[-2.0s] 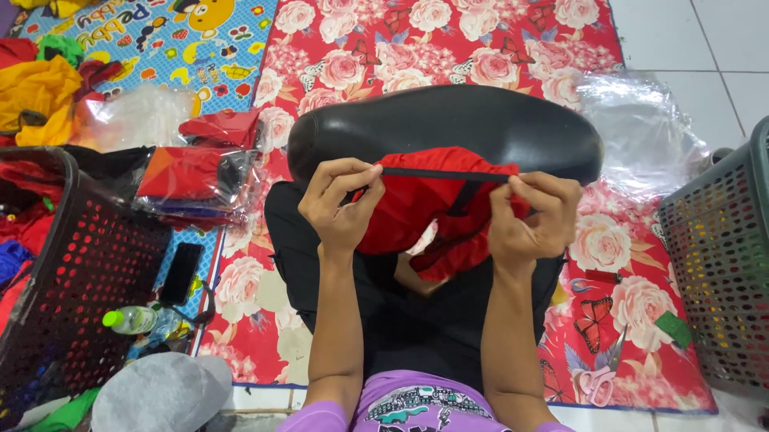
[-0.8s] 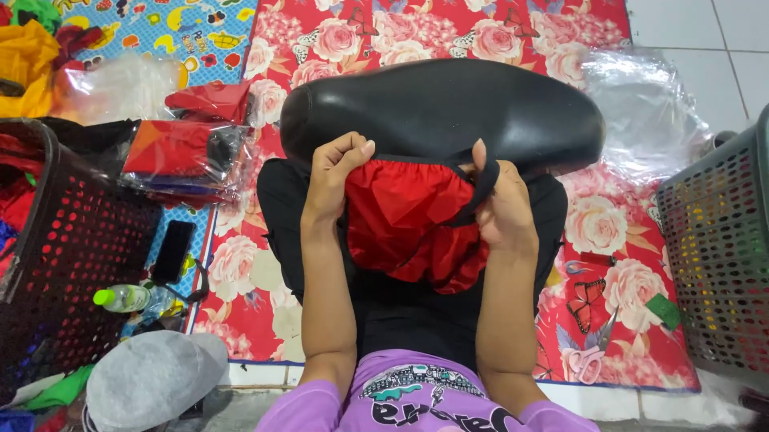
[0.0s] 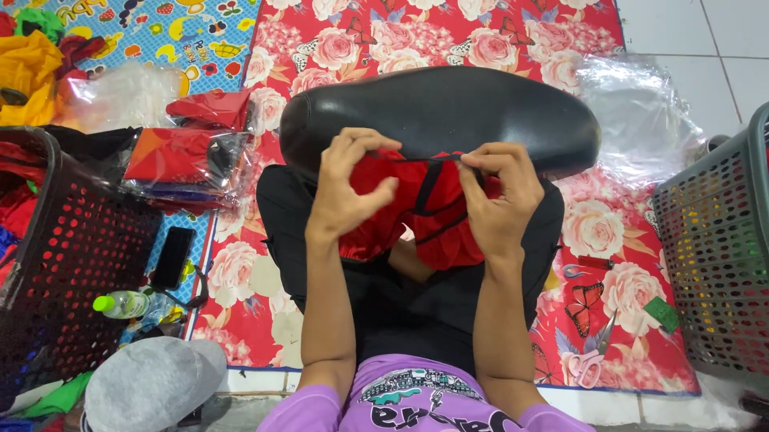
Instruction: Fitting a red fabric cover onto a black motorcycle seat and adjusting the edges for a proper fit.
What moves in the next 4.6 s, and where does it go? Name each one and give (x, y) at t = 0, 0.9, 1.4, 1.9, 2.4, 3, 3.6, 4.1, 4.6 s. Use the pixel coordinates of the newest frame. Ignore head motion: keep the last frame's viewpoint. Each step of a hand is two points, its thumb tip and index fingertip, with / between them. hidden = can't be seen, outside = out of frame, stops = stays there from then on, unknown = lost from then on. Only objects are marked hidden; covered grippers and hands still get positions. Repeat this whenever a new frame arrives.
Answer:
red fabric seat cover with black trim: (421, 209) (434, 193) (438, 201) (423, 217) (422, 210) (420, 215) (428, 193) (440, 193) (434, 194)
left hand: (398, 175)/(399, 147) (379, 151)/(381, 148) (395, 155)/(397, 151) (381, 153)/(380, 174) (387, 153)/(395, 148) (423, 169)/(430, 161) (381, 157)/(388, 158) (358, 156)/(367, 161) (376, 150)/(386, 141)
right hand: (460, 155)/(463, 157) (521, 139)/(521, 149) (510, 150)/(518, 156) (460, 181)/(457, 193) (452, 170)/(456, 161) (455, 163)/(454, 169) (484, 157)/(481, 160) (535, 151)/(533, 157) (511, 150)/(515, 145)

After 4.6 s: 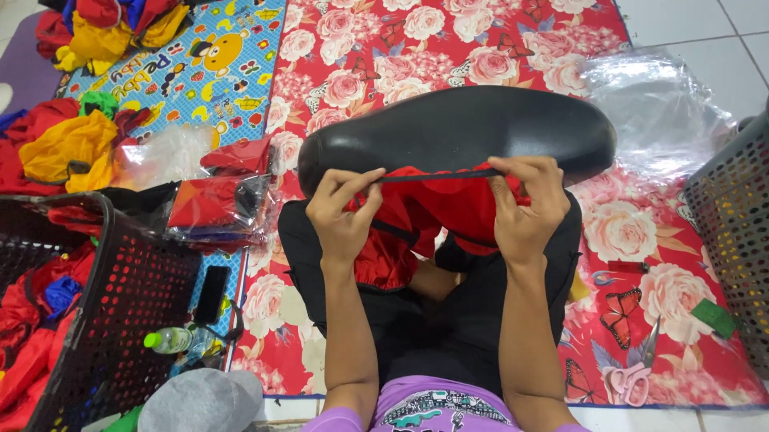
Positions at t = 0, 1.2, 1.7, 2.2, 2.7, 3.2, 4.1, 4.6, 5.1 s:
red fabric seat cover with black trim: (427, 214) (418, 228) (409, 229) (419, 227) (440, 228) (427, 219) (416, 210) (420, 223) (409, 236)
left hand: (369, 179)/(375, 170) (405, 191)/(401, 176) unknown
right hand: (495, 163)/(497, 158) (475, 176)/(473, 169) (504, 174)/(500, 167) (507, 171)/(508, 160) (489, 180)/(493, 181) (483, 172)/(477, 176) (501, 167)/(511, 170) (471, 173)/(466, 162) (456, 202)/(452, 215)

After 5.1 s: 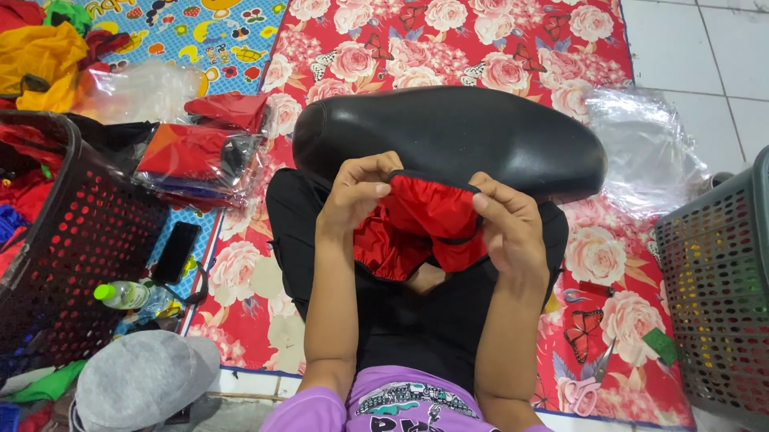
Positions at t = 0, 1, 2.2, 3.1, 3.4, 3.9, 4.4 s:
red fabric seat cover with black trim: (418, 223) (424, 209) (458, 213) (459, 213) (458, 217) (438, 228) (438, 219)
left hand: (394, 187)/(398, 186) (412, 166)/(415, 169) (392, 153)/(400, 160) (402, 159)/(407, 161) (415, 167)/(421, 160) (399, 167)/(398, 191) (404, 163)/(417, 155)
right hand: (472, 198)/(466, 210) (488, 174)/(479, 176) (541, 164)/(541, 167) (541, 169)/(543, 171) (525, 173)/(530, 166) (500, 196)/(493, 222) (492, 183)/(495, 180)

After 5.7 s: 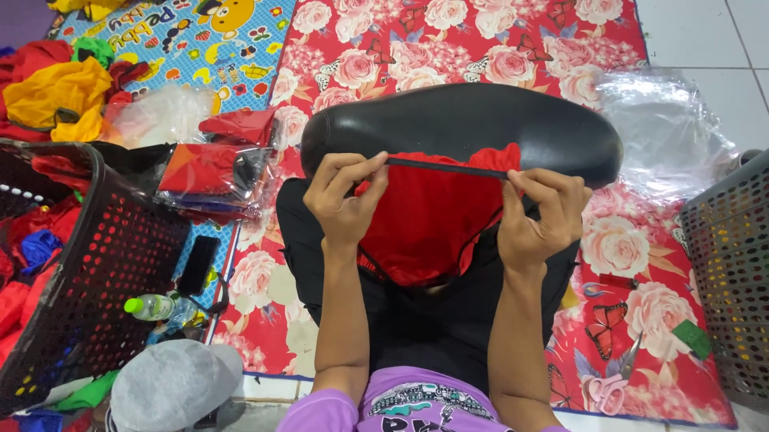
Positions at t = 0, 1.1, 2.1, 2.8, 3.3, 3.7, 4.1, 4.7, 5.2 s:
red fabric seat cover with black trim: (428, 216) (420, 230) (425, 221) (441, 211) (436, 209) (429, 231) (423, 232) (414, 219) (424, 198)
left hand: (378, 156)/(382, 151) (402, 182)/(406, 191) (423, 169)/(424, 172) (385, 185)/(380, 190) (386, 160)/(385, 162) (405, 194)/(409, 192) (411, 189)/(414, 181) (421, 171)/(397, 127) (436, 130)/(432, 131)
right hand: (509, 166)/(510, 171) (484, 192)/(484, 207) (478, 175)/(468, 174) (535, 182)/(530, 190) (509, 158)/(515, 159) (476, 183)/(475, 182) (477, 202)/(483, 192) (452, 162)/(446, 167) (485, 133)/(491, 147)

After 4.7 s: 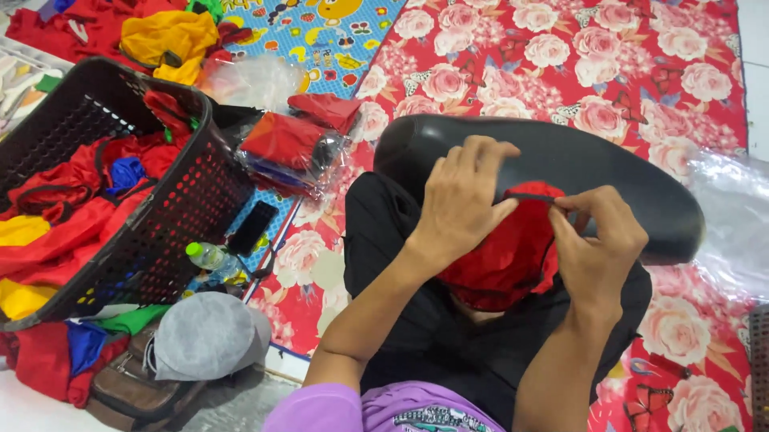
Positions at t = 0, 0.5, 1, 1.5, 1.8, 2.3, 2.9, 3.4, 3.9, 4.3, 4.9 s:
red fabric seat cover with black trim: (507, 250) (534, 234) (579, 211) (534, 236) (516, 276) (512, 252) (547, 244) (536, 246) (526, 255) (522, 241) (514, 239)
left hand: (529, 206)/(524, 158) (579, 174)/(579, 174) (482, 114)/(480, 121) (481, 144)/(481, 136) (488, 227)/(490, 227) (490, 188)/(494, 186) (461, 163)/(477, 158) (476, 165)/(491, 157) (518, 198)/(533, 185) (486, 172)/(499, 170) (483, 153)/(487, 143)
right hand: (563, 205)/(561, 210) (609, 187)/(617, 203) (735, 148)/(736, 162) (620, 181)/(636, 173) (558, 247)/(556, 251) (574, 209)/(585, 213) (678, 222)/(668, 221) (617, 209)/(622, 197) (556, 200)/(553, 195) (580, 197)/(574, 199) (589, 185)/(595, 187)

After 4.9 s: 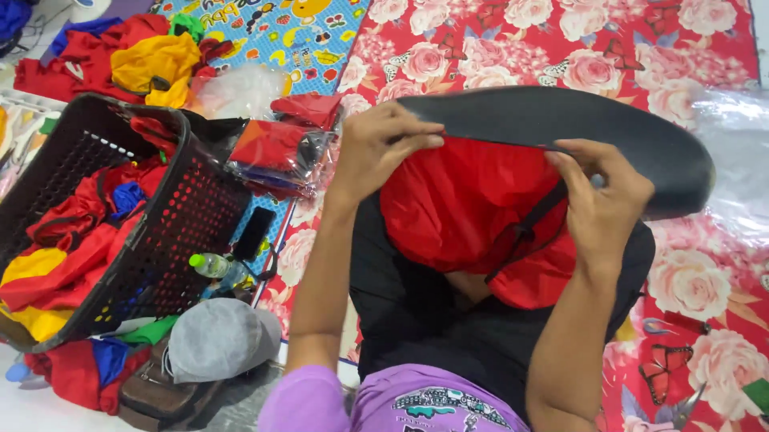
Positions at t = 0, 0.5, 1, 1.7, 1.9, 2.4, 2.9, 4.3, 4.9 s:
red fabric seat cover with black trim: (481, 216) (492, 203) (503, 196) (520, 157) (526, 152) (528, 193) (506, 222) (506, 206) (497, 193)
left hand: (432, 134)/(434, 123) (454, 119)/(461, 115) (494, 160)/(508, 126) (474, 80)/(480, 65) (470, 75)/(473, 63) (534, 96)/(533, 84) (489, 128)/(487, 124) (510, 159)/(511, 154) (443, 137)/(441, 143)
right hand: (553, 148)/(559, 149) (541, 142)/(548, 138) (546, 149)/(551, 155) (630, 107)/(623, 104) (678, 90)/(661, 91) (578, 133)/(617, 90) (638, 140)/(596, 208) (548, 157)/(544, 154) (609, 145)/(599, 151)

